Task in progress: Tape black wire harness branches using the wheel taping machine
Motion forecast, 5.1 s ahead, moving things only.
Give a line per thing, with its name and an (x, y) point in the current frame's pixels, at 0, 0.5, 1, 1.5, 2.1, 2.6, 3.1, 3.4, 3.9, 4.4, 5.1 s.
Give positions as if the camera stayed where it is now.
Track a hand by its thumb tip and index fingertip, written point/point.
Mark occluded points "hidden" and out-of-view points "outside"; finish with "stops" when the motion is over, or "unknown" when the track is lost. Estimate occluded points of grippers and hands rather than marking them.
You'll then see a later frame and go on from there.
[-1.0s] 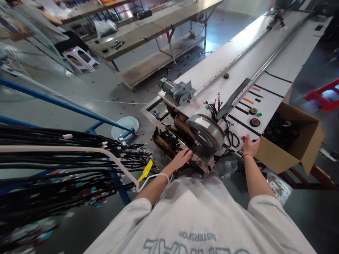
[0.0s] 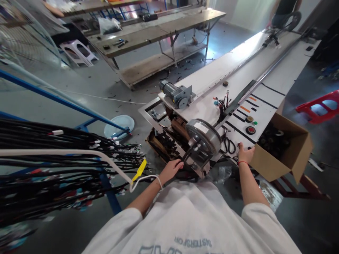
black wire harness: (189, 153) (218, 121) (219, 122) (219, 122) (221, 119) (224, 119) (228, 114) (225, 118) (216, 117) (218, 118) (219, 123)
black-handled scissors: (228, 143) (228, 143) (228, 143) (228, 143) (228, 143) (228, 143) (227, 141) (226, 139) (201, 155) (231, 153) (229, 147)
left hand: (183, 162)/(182, 168) (190, 151)/(189, 157) (190, 155)/(189, 159) (174, 166)/(174, 171) (189, 154)/(188, 158) (189, 152)/(189, 153) (193, 140)/(193, 149) (199, 147)/(194, 148) (189, 137)/(185, 130) (193, 140)/(197, 146) (200, 148)/(199, 148)
right hand: (240, 143)/(252, 146) (241, 143)/(252, 146) (242, 143)/(252, 146) (240, 143)/(253, 147) (241, 143)/(252, 147) (237, 136)/(249, 134) unknown

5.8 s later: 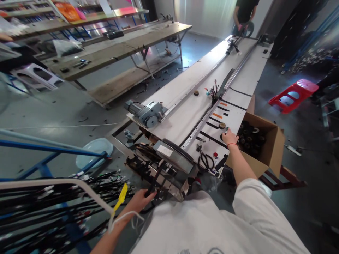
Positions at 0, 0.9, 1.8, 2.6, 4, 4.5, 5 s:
black wire harness: (188, 139) (181, 132) (185, 130) (188, 130) stops
left hand: (158, 192)/(151, 199) (154, 167)/(156, 174) (165, 174)/(164, 173) (155, 190)/(156, 192) (152, 196)/(150, 199) (154, 187)/(155, 191) (164, 175)/(163, 178)

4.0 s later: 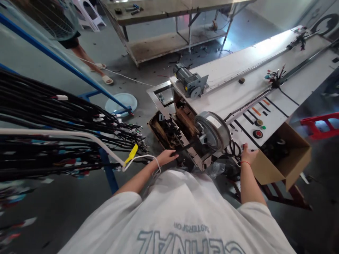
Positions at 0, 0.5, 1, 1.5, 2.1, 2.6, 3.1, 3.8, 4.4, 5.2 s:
left hand: (179, 157)/(175, 159) (186, 151)/(184, 155) (195, 145)/(193, 147) (187, 152)/(186, 153) (188, 155)/(186, 156) (191, 152)/(191, 152) (187, 154)/(185, 155) (174, 153)/(174, 155) (188, 147)/(189, 147) (182, 153)/(180, 154)

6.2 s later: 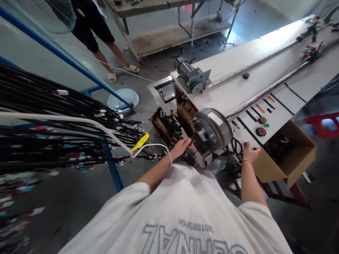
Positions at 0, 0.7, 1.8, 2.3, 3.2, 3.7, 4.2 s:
black wire harness: (239, 111) (240, 111) (240, 109) (243, 109) (239, 106) (240, 106) (233, 113)
black-handled scissors: (236, 145) (236, 145) (236, 145) (236, 145) (232, 147) (198, 143) (238, 142)
left hand: (193, 141)/(193, 146) (195, 140)/(194, 145) (196, 141)/(196, 147) (194, 136)/(197, 141) (197, 127)/(195, 128) (195, 126)/(194, 123) (190, 128)/(191, 126)

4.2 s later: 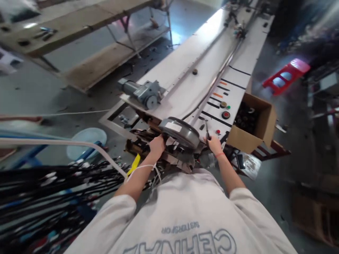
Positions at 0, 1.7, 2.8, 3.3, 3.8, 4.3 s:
black wire harness: (195, 109) (165, 153) (170, 139) (85, 248) hidden hidden
left hand: (162, 141)/(162, 138) (161, 161)/(164, 163) (166, 145)/(168, 152) outside/(113, 253) unknown
right hand: (202, 137)/(206, 142) (173, 141)/(174, 140) unknown

